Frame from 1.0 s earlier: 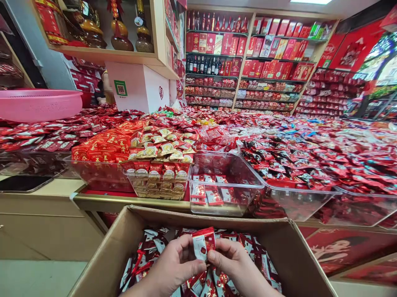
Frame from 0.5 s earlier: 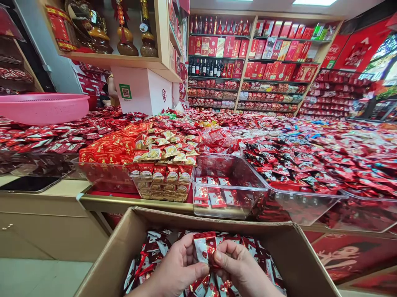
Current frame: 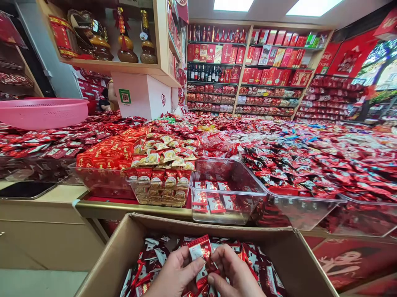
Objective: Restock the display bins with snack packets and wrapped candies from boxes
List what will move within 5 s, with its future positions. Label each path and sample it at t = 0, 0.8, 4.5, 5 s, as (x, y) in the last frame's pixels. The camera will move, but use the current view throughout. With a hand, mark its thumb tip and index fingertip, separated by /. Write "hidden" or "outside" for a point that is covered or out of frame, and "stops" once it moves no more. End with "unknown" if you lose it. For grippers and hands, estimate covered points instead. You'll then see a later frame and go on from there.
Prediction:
red and white candy packet: (202, 254) (204, 266) hidden hidden
left hand: (205, 259)/(208, 251) (209, 271)/(211, 257) unknown
right hand: (211, 278)/(212, 266) (216, 275)/(213, 282) (219, 215)/(222, 211) (212, 174)/(220, 178)

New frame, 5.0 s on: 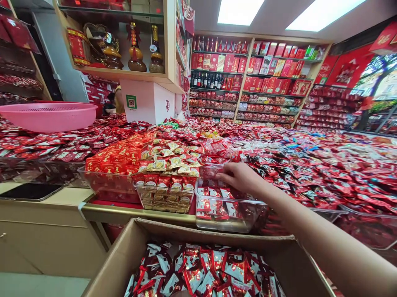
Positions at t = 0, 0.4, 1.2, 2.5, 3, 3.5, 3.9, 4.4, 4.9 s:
red and white candy packet: hidden hidden (217, 294) outside outside (208, 291) hidden hidden hidden

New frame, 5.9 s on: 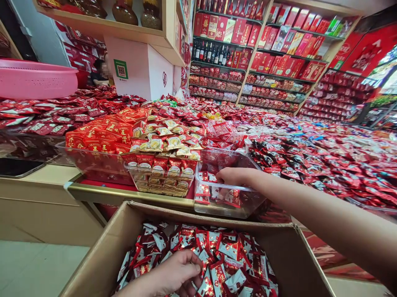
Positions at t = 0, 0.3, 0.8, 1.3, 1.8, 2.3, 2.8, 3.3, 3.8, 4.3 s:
red and white candy packet: hidden hidden hidden hidden hidden hidden (233, 171) (212, 243) (209, 209) (205, 159)
left hand: (201, 269)/(201, 269) (202, 267)/(201, 269) (200, 269)/(201, 269) (203, 271)/(201, 271) (205, 272)/(201, 271) (203, 270)/(200, 270) (201, 251)/(201, 248) (216, 243)/(210, 214) (197, 235)/(197, 204) (171, 229)/(178, 223)
right hand: (222, 197)/(222, 188) (232, 200)/(231, 191) (233, 188)/(231, 187) (233, 183)/(229, 183) (230, 177)/(227, 177) (233, 192)/(229, 187) (237, 164)/(232, 164) (217, 223)/(214, 218) (220, 189)/(227, 189) (203, 165)/(204, 163)

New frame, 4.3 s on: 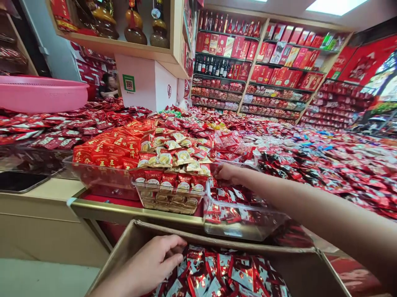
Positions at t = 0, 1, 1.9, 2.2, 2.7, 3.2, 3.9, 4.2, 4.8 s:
red and white candy packet: hidden hidden hidden hidden (260, 190) (208, 283) (197, 266) (198, 267) (201, 269)
left hand: (182, 255)/(189, 247) (179, 258)/(185, 246) (178, 264)/(184, 251) (176, 264)/(183, 251) (218, 285)/(223, 250) (224, 285)/(216, 271) (212, 275)/(203, 261) unknown
right hand: (212, 178)/(214, 177) (231, 197)/(234, 194) (226, 201)/(229, 198) (230, 204)/(230, 200) (272, 187)/(273, 185) (248, 186)/(248, 187) (232, 214)/(231, 210) (227, 207)/(228, 205) (236, 190)/(232, 190)

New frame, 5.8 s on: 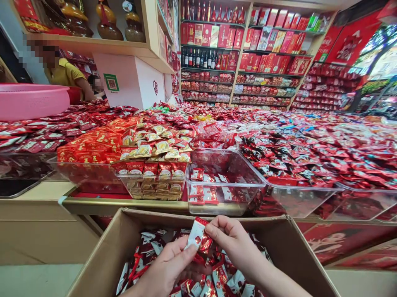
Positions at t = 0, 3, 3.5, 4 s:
red and white candy packet: hidden hidden (205, 266) (204, 253)
right hand: (207, 225)/(210, 235) (210, 192)/(212, 193) (204, 277)/(208, 270) (208, 257)/(208, 257)

